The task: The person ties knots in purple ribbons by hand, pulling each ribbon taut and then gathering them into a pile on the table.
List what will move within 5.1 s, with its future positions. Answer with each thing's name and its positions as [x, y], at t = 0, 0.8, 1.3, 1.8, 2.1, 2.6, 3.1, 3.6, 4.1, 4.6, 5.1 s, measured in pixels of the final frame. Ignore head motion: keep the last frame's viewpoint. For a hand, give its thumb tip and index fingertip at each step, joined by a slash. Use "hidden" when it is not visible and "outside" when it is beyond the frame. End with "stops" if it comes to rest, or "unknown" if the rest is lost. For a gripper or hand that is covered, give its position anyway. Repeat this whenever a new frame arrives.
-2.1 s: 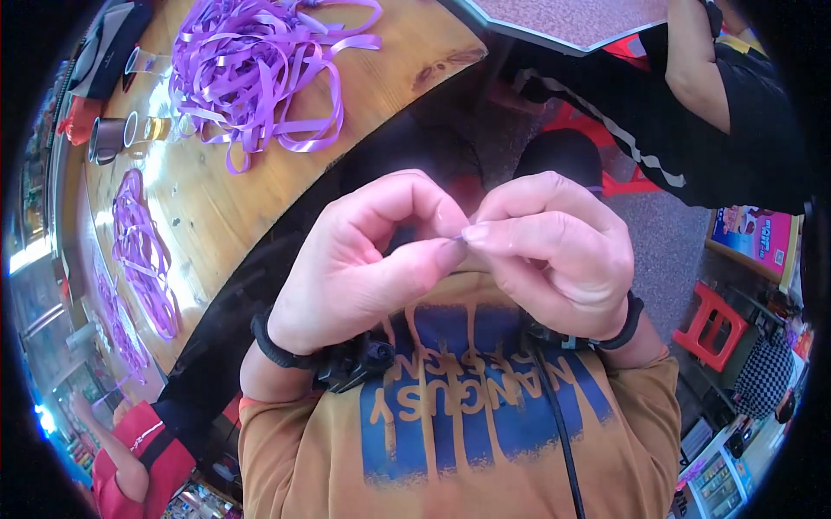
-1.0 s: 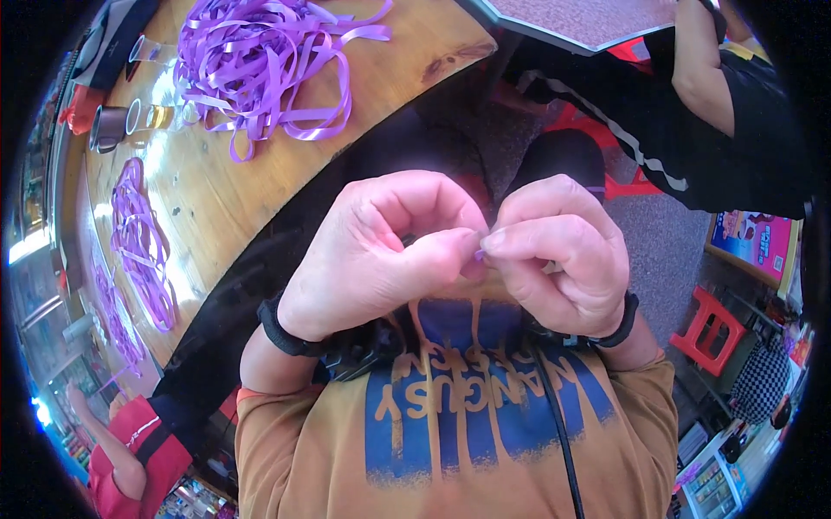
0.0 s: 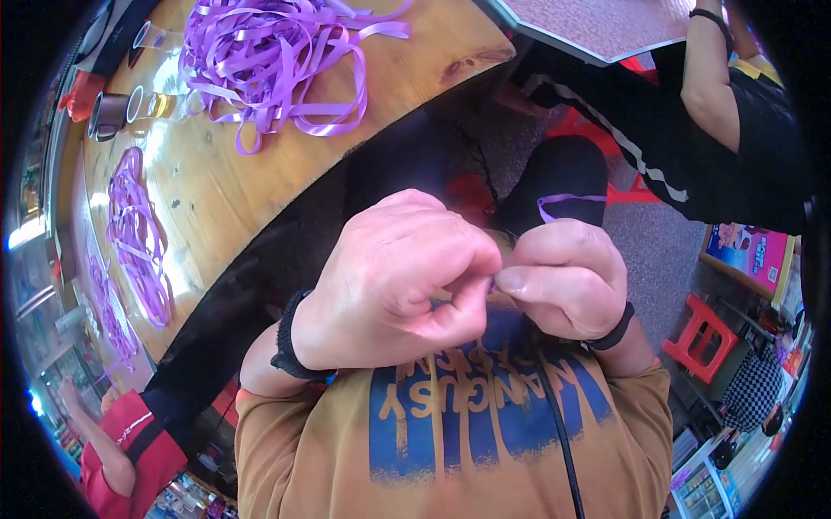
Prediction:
purple satin ribbon: [545, 205] [486, 274] [490, 278] [497, 278] [500, 289] [487, 313] [638, 249] [518, 228] [592, 212] [489, 220] [476, 237]
left hand: [465, 281]/[485, 275] [439, 265]/[445, 256] [454, 283]/[479, 265] [433, 289]/[445, 256] [479, 314]/[475, 290] [463, 328]/[455, 311] [523, 281]/[530, 279] [299, 243]/[307, 245] [478, 254]/[478, 257] [448, 236]/[452, 239] [455, 243]/[455, 237]
right hand: [499, 290]/[511, 284] [506, 276]/[511, 273] [504, 276]/[510, 281] [516, 278]/[520, 279] [510, 291]/[515, 289] [502, 316]/[505, 309] [767, 232]/[752, 228] [746, 215]/[738, 214] [542, 240]/[524, 194] [534, 212]/[523, 181] [499, 243]/[496, 230]

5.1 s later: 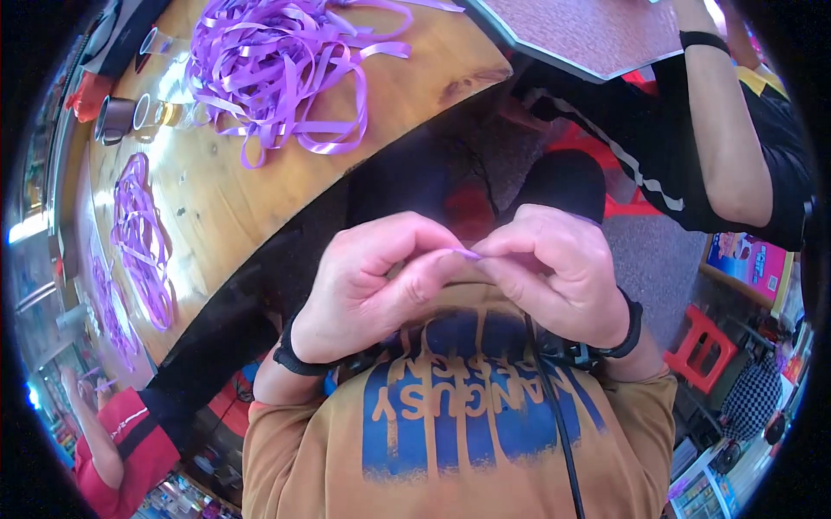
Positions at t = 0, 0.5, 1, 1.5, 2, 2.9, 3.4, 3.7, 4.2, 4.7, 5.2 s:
purple satin ribbon: [470, 256] [475, 259] [466, 225] [486, 248] [487, 265] [510, 258] [504, 271] [525, 272] [561, 229] [468, 271] [462, 277]
left hand: [450, 261]/[451, 254] [454, 265]/[469, 250] [464, 231]/[476, 228] [478, 263]/[476, 265] [469, 244]/[480, 239] [489, 270]/[503, 252] [481, 259]/[494, 258] [462, 254]/[471, 260] [453, 259]/[458, 263] [427, 261]/[434, 254] [425, 273]/[434, 264]
right hand: [492, 261]/[489, 249] [499, 265]/[497, 254] [482, 257]/[480, 247] [493, 262]/[489, 235] [500, 263]/[490, 243] [523, 252]/[530, 254] [515, 261]/[521, 263] [500, 272]/[504, 260] [487, 272]/[489, 261] [485, 282]/[490, 276] [485, 281]/[486, 272]

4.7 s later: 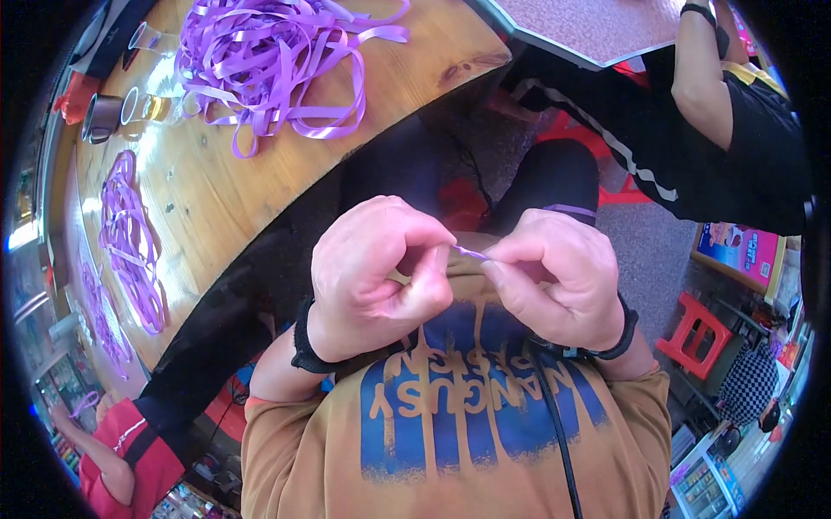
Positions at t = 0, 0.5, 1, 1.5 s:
purple satin ribbon: [475, 256] [467, 263] [459, 218] [534, 260]
left hand: [432, 248]/[441, 239] [429, 261]/[438, 251] [192, 230]/[204, 221] [523, 287]/[534, 240]
right hand: [493, 267]/[499, 259] [491, 267]/[493, 257] [597, 227]/[577, 218] [563, 250]/[521, 171]

